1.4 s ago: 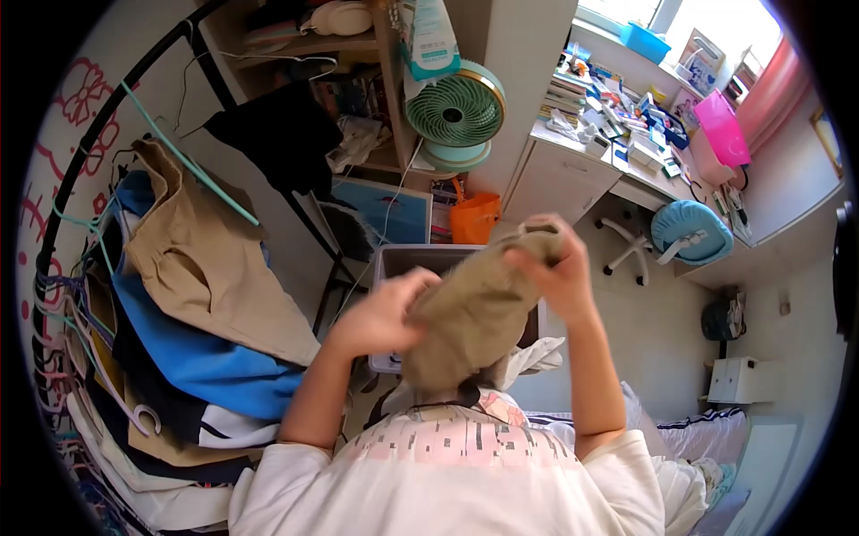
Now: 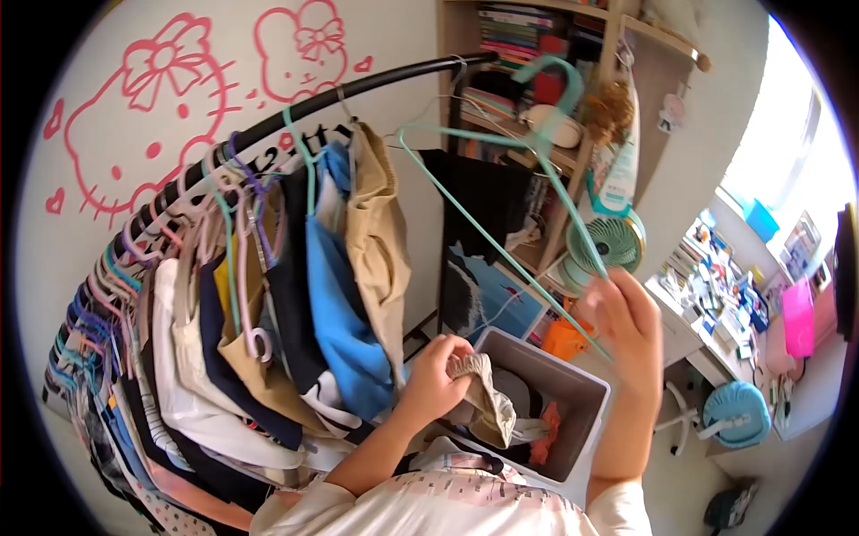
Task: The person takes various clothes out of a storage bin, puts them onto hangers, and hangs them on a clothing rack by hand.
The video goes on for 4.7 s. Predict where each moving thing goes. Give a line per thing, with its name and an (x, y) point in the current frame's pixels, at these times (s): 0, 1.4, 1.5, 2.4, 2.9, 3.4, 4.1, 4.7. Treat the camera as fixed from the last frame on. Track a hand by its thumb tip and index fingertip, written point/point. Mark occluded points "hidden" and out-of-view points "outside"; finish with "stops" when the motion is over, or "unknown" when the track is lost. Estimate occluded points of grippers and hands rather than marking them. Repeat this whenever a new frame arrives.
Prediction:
light khaki cuffed pants: (486, 402) (584, 412) (582, 412) (565, 402) (584, 413) (574, 361) (434, 225) (430, 232)
mint green plastic hanger: (517, 188) (597, 427) (611, 428) (584, 372) (611, 376) (597, 272) (412, 75) (405, 125)
left hand: (465, 369)/(467, 353) (593, 395)/(590, 390) (596, 394)/(597, 388) (554, 353)/(573, 340) (571, 360)/(586, 350) (518, 292)/(478, 226) (394, 240)/(373, 232) (459, 283)/(403, 245)
right hand: (606, 284)/(590, 288) (622, 478)/(614, 480) (626, 478)/(618, 481) (597, 444)/(608, 445) (608, 442)/(622, 450) (652, 343)/(654, 332) (449, 107)/(443, 111) (406, 174)/(412, 166)

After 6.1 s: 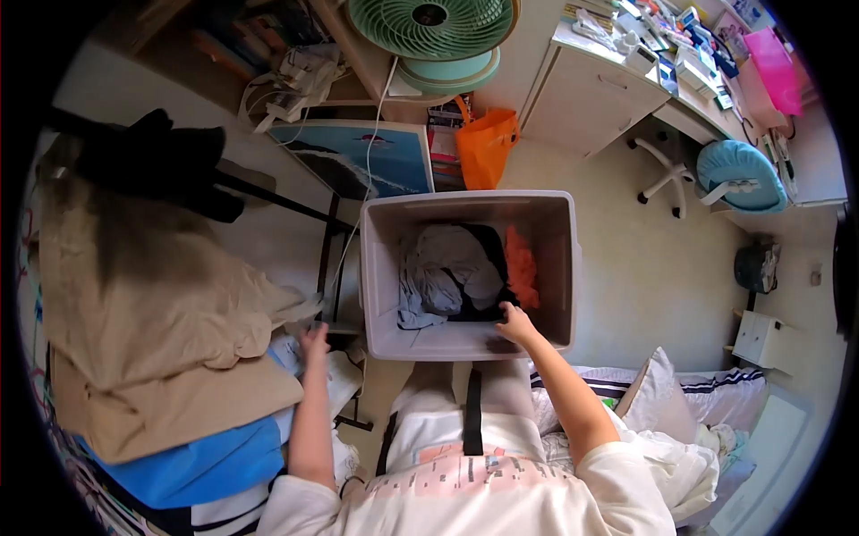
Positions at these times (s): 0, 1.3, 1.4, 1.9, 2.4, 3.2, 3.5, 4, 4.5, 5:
gray sweatpants: (446, 272) (488, 307) (507, 295) (489, 337) (420, 349) (401, 363) (356, 356) (341, 381) (282, 390) (396, 387)
silver wire hanger: hidden hidden hidden hidden hidden hidden hidden hidden (812, 229) (744, 342)
black shorts: (158, 163) (158, 163) (158, 163) (158, 163) (158, 163) (158, 163) (158, 163) (108, 165) (550, 349) (585, 378)
left hand: (326, 325)/(314, 326) (499, 421)/(517, 418) (495, 436)/(511, 411) (407, 345)/(409, 297) (360, 356)/(316, 265) (317, 350)/(292, 284) (308, 382)/(268, 337) (309, 402)/(255, 356) (251, 420)/(182, 342) (361, 426)/(363, 364)
right hand: (497, 327)/(500, 302) (549, 284)/(505, 280) (537, 271)/(504, 272) (597, 387)/(589, 377) (499, 406)/(497, 358) (489, 478)/(466, 430) unknown

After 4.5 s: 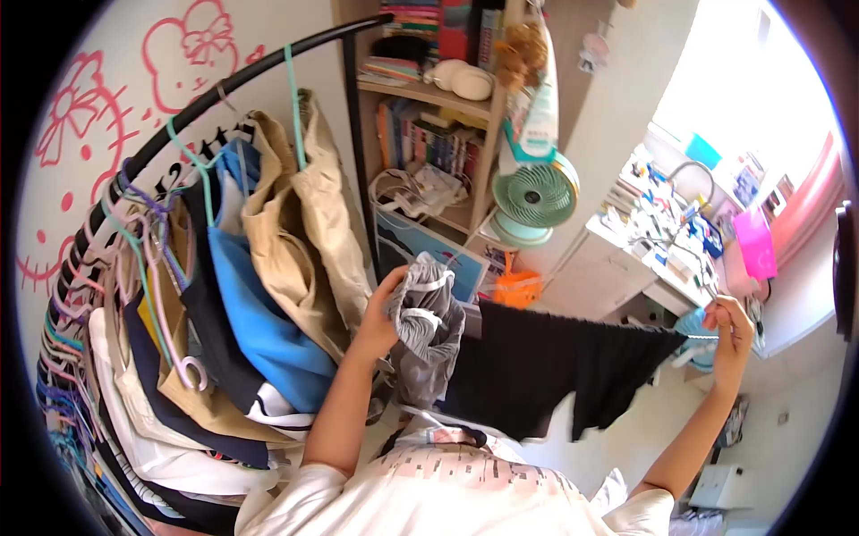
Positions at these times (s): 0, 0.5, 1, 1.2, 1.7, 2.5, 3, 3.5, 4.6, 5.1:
gray sweatpants: (427, 332) (491, 342) (491, 352) (485, 359) (485, 361) (498, 376) (496, 365) (499, 373) (511, 369) (511, 352)
silver wire hanger: (651, 275) (641, 324) (615, 333) (608, 338) (610, 319) (602, 324) (572, 299) (609, 355) (572, 322) (567, 296)
black shorts: (557, 364) (573, 391) (552, 379) (548, 389) (541, 375) (556, 386) (643, 450) (552, 324) (596, 406) (601, 400)
left hand: (432, 323)/(419, 270) (492, 339)/(519, 300) (520, 329)/(538, 312) (540, 341)/(560, 324) (536, 302)/(540, 298) (536, 317)/(532, 312) (519, 308)/(521, 301) (528, 338)/(537, 331) (502, 311)/(509, 298) (494, 271)/(507, 256)
right hand: (719, 308)/(712, 304) (718, 365)/(710, 364) (663, 373)/(658, 374) (655, 379)/(650, 382) (599, 396)/(618, 382) (595, 357)/(611, 375) (708, 435)/(700, 414) (527, 347)/(539, 314) (635, 373)/(635, 358) (606, 363)/(625, 369)

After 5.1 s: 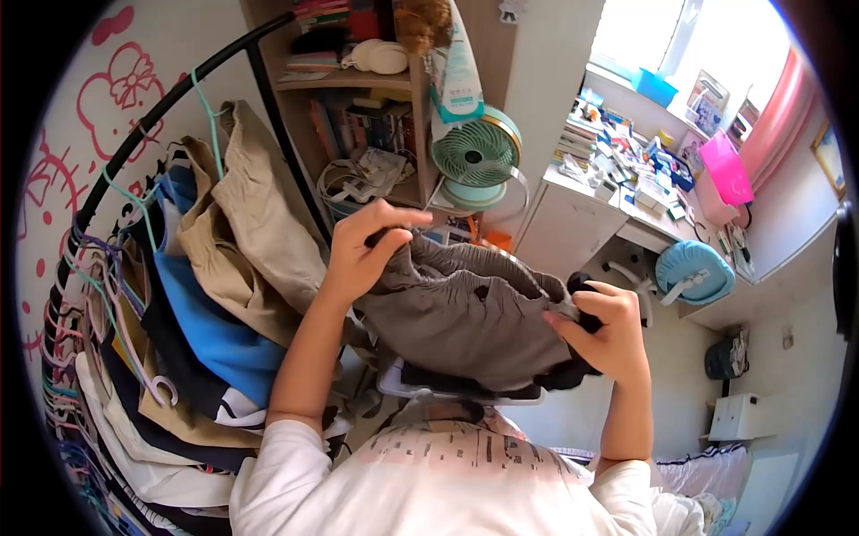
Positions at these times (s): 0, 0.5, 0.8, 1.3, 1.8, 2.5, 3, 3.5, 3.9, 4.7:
gray sweatpants: (463, 315) (391, 220) (304, 223) (285, 190) (325, 186) stops
silver wire hanger: (481, 241) (372, 37) (255, 80) (265, 93) hidden hidden (251, 83) stops
black shorts: (574, 351) (506, 330) (365, 233) (334, 186) (478, 298) (526, 358) (530, 339) (487, 330) (452, 329) (471, 326)
left hand: (410, 232)/(420, 214) (351, 251)/(333, 238) (262, 265)/(255, 270) (333, 263)/(271, 248) (416, 262)/(437, 275) (523, 375)/(534, 327) (491, 365)/(497, 338) (458, 319)/(459, 295) (414, 295)/(423, 268) (480, 273)/(481, 263)
right hand: (558, 310)/(582, 313) (471, 140)/(474, 153) (282, 115)/(311, 116) (279, 129)/(305, 123) (511, 219)/(506, 200) (522, 381)/(534, 342) (567, 338)/(550, 306) (554, 324)/(552, 308) (499, 364)/(502, 336) (507, 312)/(487, 298)

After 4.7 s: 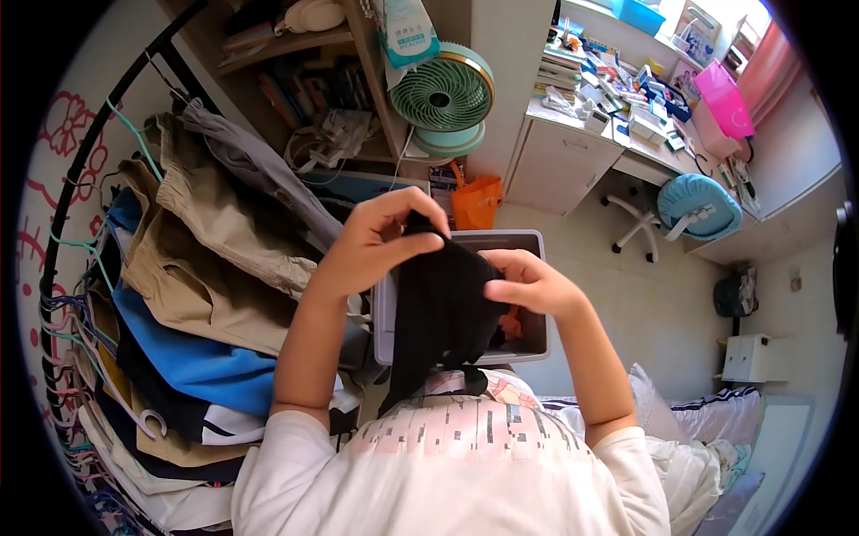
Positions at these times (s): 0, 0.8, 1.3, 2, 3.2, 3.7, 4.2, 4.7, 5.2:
black shorts: (440, 308) (392, 321) (394, 312) (465, 280) (271, 335) (99, 259) (122, 355) stops
left hand: (439, 246)/(439, 232) (384, 257)/(409, 219) (301, 243)/(324, 187) (379, 240)/(371, 221) (224, 402)/(233, 327) (96, 323)/(85, 316) (387, 337)/(390, 323) (436, 323)/(412, 308) (444, 338)/(436, 335)
right hand: (485, 284)/(462, 267) (473, 346)/(440, 381) (452, 381)/(457, 377) (546, 225)/(561, 241) (190, 314)/(193, 295) (53, 200)/(60, 187) (371, 217)/(364, 215) (462, 322)/(469, 309) (452, 336)/(460, 337)

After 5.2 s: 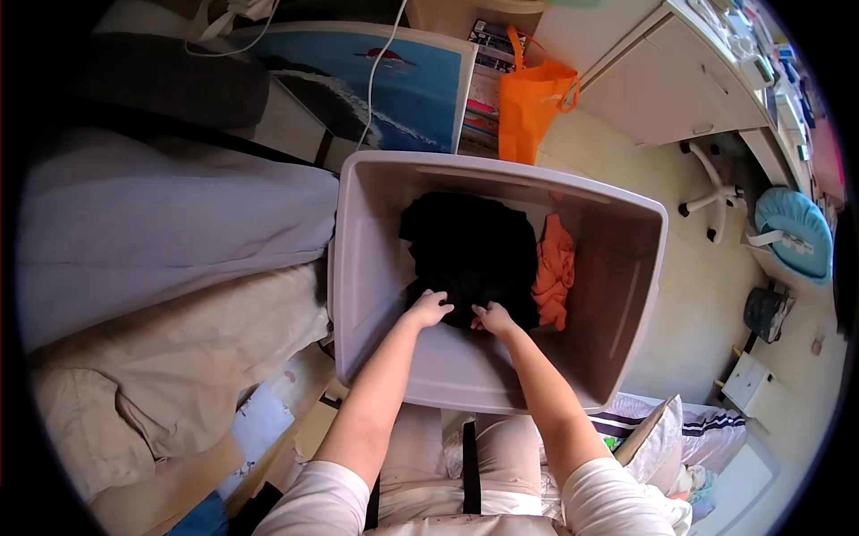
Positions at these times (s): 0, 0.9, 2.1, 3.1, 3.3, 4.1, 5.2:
black pants: (463, 301) (535, 397) (523, 388) (726, 532) (800, 399) (584, 481) (627, 437)
navy garment with red and white stripes: (467, 234) (467, 234) (467, 234) (467, 234) (467, 234) (475, 270) (493, 426)
left hand: (455, 315)/(443, 301) (438, 337)/(453, 326) (421, 427)/(498, 379) (595, 479)/(633, 446) (585, 500)/(591, 475) (490, 284)/(460, 253) outside/(524, 528)
right hand: (467, 309)/(477, 305) (619, 462)/(594, 426) (598, 485)/(609, 448) unknown

